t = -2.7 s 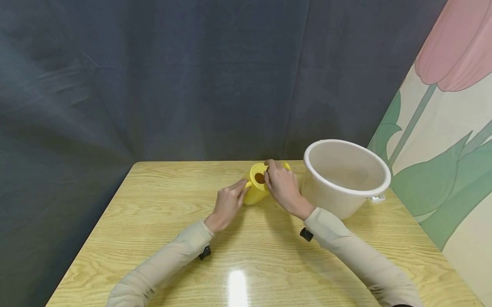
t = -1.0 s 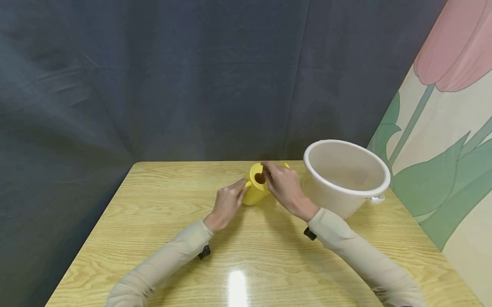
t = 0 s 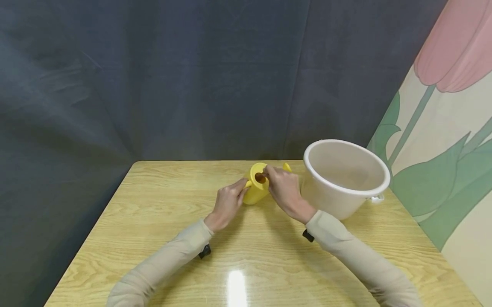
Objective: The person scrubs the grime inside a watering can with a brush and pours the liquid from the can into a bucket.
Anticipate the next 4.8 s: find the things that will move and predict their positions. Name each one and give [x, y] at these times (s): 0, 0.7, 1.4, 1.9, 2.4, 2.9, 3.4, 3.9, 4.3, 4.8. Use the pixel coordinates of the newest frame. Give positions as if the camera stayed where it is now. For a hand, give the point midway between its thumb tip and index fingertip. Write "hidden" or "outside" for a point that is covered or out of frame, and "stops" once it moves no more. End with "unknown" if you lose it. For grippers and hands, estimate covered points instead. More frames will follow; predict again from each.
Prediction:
right hand: [270, 173] [271, 172] [264, 173] [268, 173] [269, 170] [272, 164] [272, 161] [268, 168] [272, 163] [266, 168]

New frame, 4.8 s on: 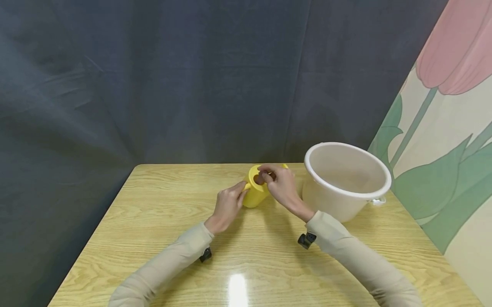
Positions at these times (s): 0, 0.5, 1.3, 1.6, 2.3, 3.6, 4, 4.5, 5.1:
right hand: [267, 171] [271, 164] [272, 164] [273, 171] [272, 167] [277, 165] stops

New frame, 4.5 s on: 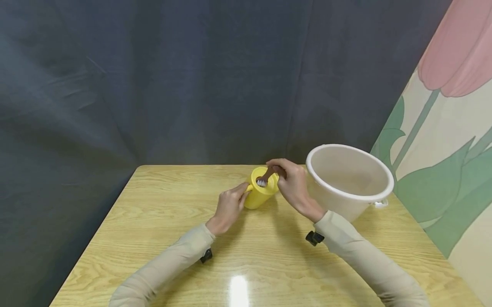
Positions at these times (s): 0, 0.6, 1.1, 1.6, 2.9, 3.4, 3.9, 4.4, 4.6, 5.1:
right hand: [279, 166] [279, 167] [281, 168] [282, 168] [285, 170] [289, 176] [283, 176] [280, 179] [281, 177] [284, 173]

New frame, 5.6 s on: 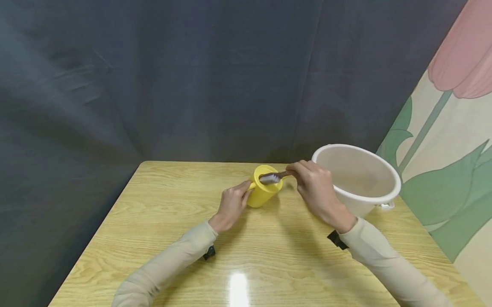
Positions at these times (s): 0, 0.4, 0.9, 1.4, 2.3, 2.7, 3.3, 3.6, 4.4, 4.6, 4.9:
purple-brown scrub brush: [284, 174] [287, 175] [287, 180] [286, 183] [285, 192] [285, 193] [286, 197] [288, 197] [296, 201] [297, 203] [297, 206]
right hand: [293, 171] [297, 171] [301, 179] [293, 185] [296, 198] [295, 199] [294, 201] [296, 202] [303, 206] [304, 208] [305, 212]

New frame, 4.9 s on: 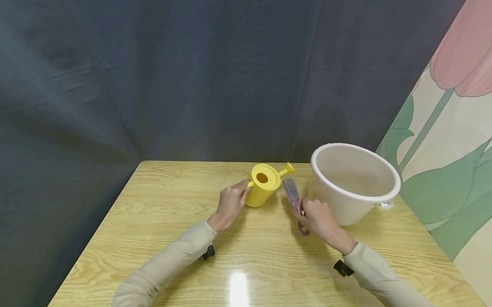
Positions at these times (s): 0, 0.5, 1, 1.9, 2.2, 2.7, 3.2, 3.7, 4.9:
purple-brown scrub brush: [296, 206] [296, 210] [295, 213] [295, 217] stops
right hand: [304, 212] [303, 217] [303, 220] [303, 224] [301, 222] [302, 218] [304, 215] [303, 213] [312, 199]

